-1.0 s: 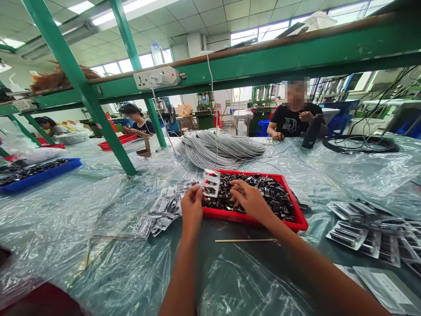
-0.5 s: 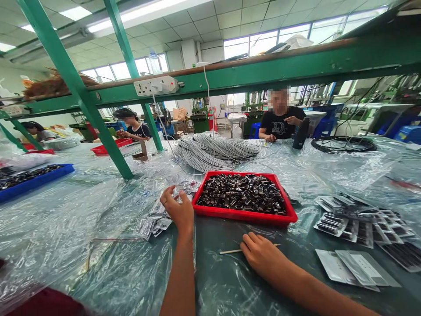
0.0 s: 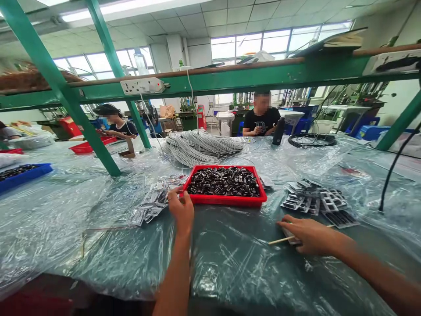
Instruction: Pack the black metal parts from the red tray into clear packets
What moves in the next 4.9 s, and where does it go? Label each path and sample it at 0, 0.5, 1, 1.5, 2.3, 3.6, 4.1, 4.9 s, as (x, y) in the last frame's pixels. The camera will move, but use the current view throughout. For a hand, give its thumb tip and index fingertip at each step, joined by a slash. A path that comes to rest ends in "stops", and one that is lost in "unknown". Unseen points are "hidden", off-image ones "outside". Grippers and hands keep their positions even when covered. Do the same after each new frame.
thin wooden stick: (297, 236) (263, 224) (223, 211) (221, 218) (236, 209) (228, 205) (235, 230) (231, 215)
clear packet with white card: (289, 228) (289, 228) (214, 247) (213, 243) (219, 237) (219, 241) (217, 225) (209, 181)
left hand: (185, 193)/(184, 189) (205, 251)/(200, 236) (221, 254)/(211, 242) (218, 249)/(207, 228) (219, 249)/(211, 234) (220, 251)/(212, 236) (213, 238)/(208, 219) (207, 178)/(204, 178)
right hand: (300, 243)/(278, 227) (211, 219)/(212, 223) (205, 215)/(215, 232) (204, 228)/(218, 239) (217, 216)/(228, 230) (213, 218)/(224, 228) (232, 214)/(228, 213) (210, 181)/(208, 176)

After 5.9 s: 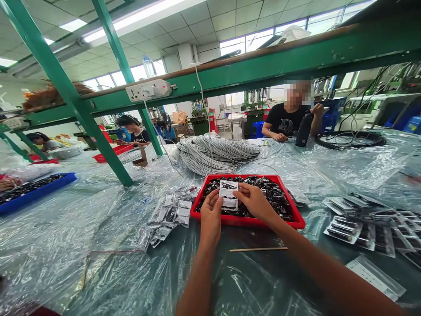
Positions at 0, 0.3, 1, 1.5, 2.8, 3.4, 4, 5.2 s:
thin wooden stick: (259, 249) (259, 249) (259, 249) (259, 249) (333, 308) outside (278, 238) (280, 238)
clear packet with white card: (375, 278) (375, 278) (375, 278) (375, 278) (375, 278) (330, 269) (260, 283) (262, 283)
left hand: (223, 196)/(218, 190) (225, 198)/(219, 191) (216, 195)/(212, 193) (223, 198)/(221, 190) (226, 200)/(226, 194) (321, 283)/(308, 264) (264, 299)/(254, 275) (267, 292)/(254, 270)
right hand: (231, 193)/(230, 191) (230, 194)/(231, 193) (233, 192)/(235, 186) (229, 194)/(233, 201) outside/(310, 314) outside (252, 231)/(260, 259) (255, 246)/(274, 270)

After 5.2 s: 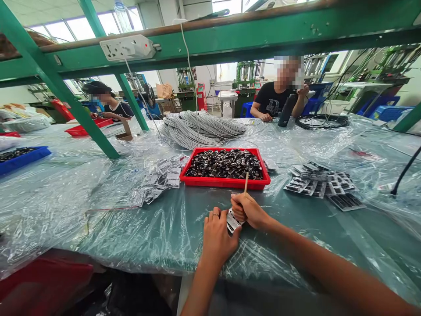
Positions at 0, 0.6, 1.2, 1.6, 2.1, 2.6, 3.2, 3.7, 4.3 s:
thin wooden stick: (246, 186) (253, 182) (236, 201) stops
clear packet with white card: (233, 221) (237, 217) (219, 198) (211, 162) (209, 165) (207, 168) (208, 163) (207, 163) (212, 157)
left hand: (235, 226)/(228, 215) (241, 221)/(234, 213) (214, 189)/(217, 190) (205, 156)/(206, 158) (209, 163)/(208, 162) (202, 165)/(203, 163) (210, 164)/(205, 162) (203, 161)/(200, 163) (207, 161)/(209, 166)
right hand: (228, 195)/(240, 209) (235, 185)/(243, 200) (246, 198)/(236, 199) (222, 160)/(215, 154) (212, 165)/(210, 164) (226, 155)/(223, 152) (213, 166)/(210, 163) (218, 160)/(221, 156) (215, 160)/(214, 169)

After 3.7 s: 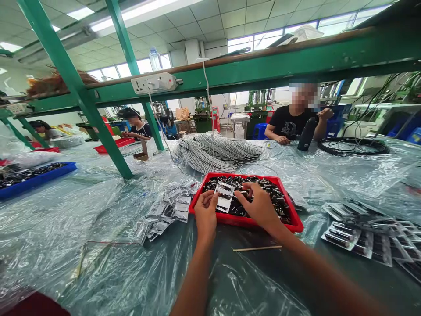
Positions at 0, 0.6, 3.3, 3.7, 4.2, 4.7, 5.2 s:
thin wooden stick: (259, 248) (259, 248) (285, 270) (269, 307) (257, 240) (253, 265) (259, 239)
clear packet with white card: (224, 197) (232, 192) hidden hidden hidden hidden hidden
clear packet with white card: hidden hidden (273, 291) (242, 286) (241, 284) (235, 290) (243, 286)
clear packet with pinkish label: hidden hidden (290, 298) (267, 282) (280, 252) stops
left hand: (219, 192)/(214, 192) (224, 195)/(226, 200) (233, 241)/(234, 235) (235, 301)/(240, 281) (249, 300)/(230, 258) (242, 291)/(235, 271) (246, 299)/(238, 276)
right hand: (236, 192)/(239, 186) (233, 194)/(232, 203) (278, 280)/(263, 252) (282, 299)/(257, 265) (239, 237)/(244, 263) (227, 268)/(247, 292) (233, 239)/(246, 259)

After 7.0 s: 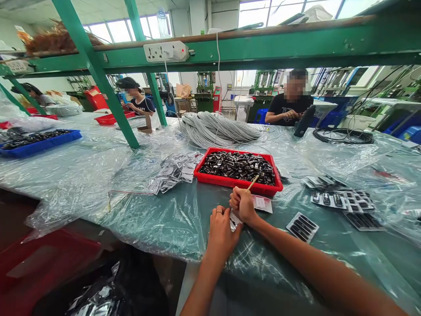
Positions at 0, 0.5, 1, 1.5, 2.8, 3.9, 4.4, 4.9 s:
thin wooden stick: (251, 184) (239, 198) (239, 205) stops
clear packet with white card: (235, 219) (223, 208) (220, 159) (225, 167) (216, 162) (225, 157) (222, 164) hidden
left hand: (237, 224)/(233, 215) (228, 209)/(221, 202) (224, 155)/(221, 156) (225, 160)/(223, 159) (212, 161)/(213, 159) (219, 160)/(217, 156) (223, 163)/(220, 160) (179, 159)/(173, 154)
right hand: (233, 188)/(242, 201) (243, 205)/(241, 204) (227, 164)/(222, 153) (227, 159)/(225, 162) (233, 157)/(230, 161) (226, 160)/(227, 152) (220, 165)/(225, 167) (230, 182)/(227, 181)

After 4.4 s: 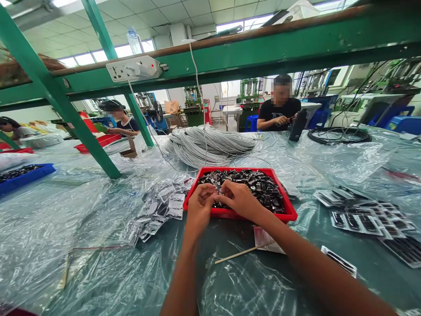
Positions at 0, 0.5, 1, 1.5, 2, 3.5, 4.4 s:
thin wooden stick: (247, 251) (247, 251) (310, 233) (268, 219) (265, 242) (288, 232) (265, 242)
clear packet with pinkish label: (268, 240) (268, 240) (268, 240) (252, 269) (246, 276) (253, 266) (233, 207)
left hand: (219, 193)/(214, 189) (163, 194)/(155, 187) (259, 248)/(257, 229) (260, 286)/(248, 260) (252, 280)/(245, 265) (257, 278)/(246, 260) (230, 196)/(228, 195)
right hand: (215, 197)/(222, 198) (232, 218)/(227, 216) (304, 237)/(296, 231) (252, 212)/(260, 245) (242, 238)/(254, 269) (258, 233)/(273, 256) (241, 195)/(236, 195)

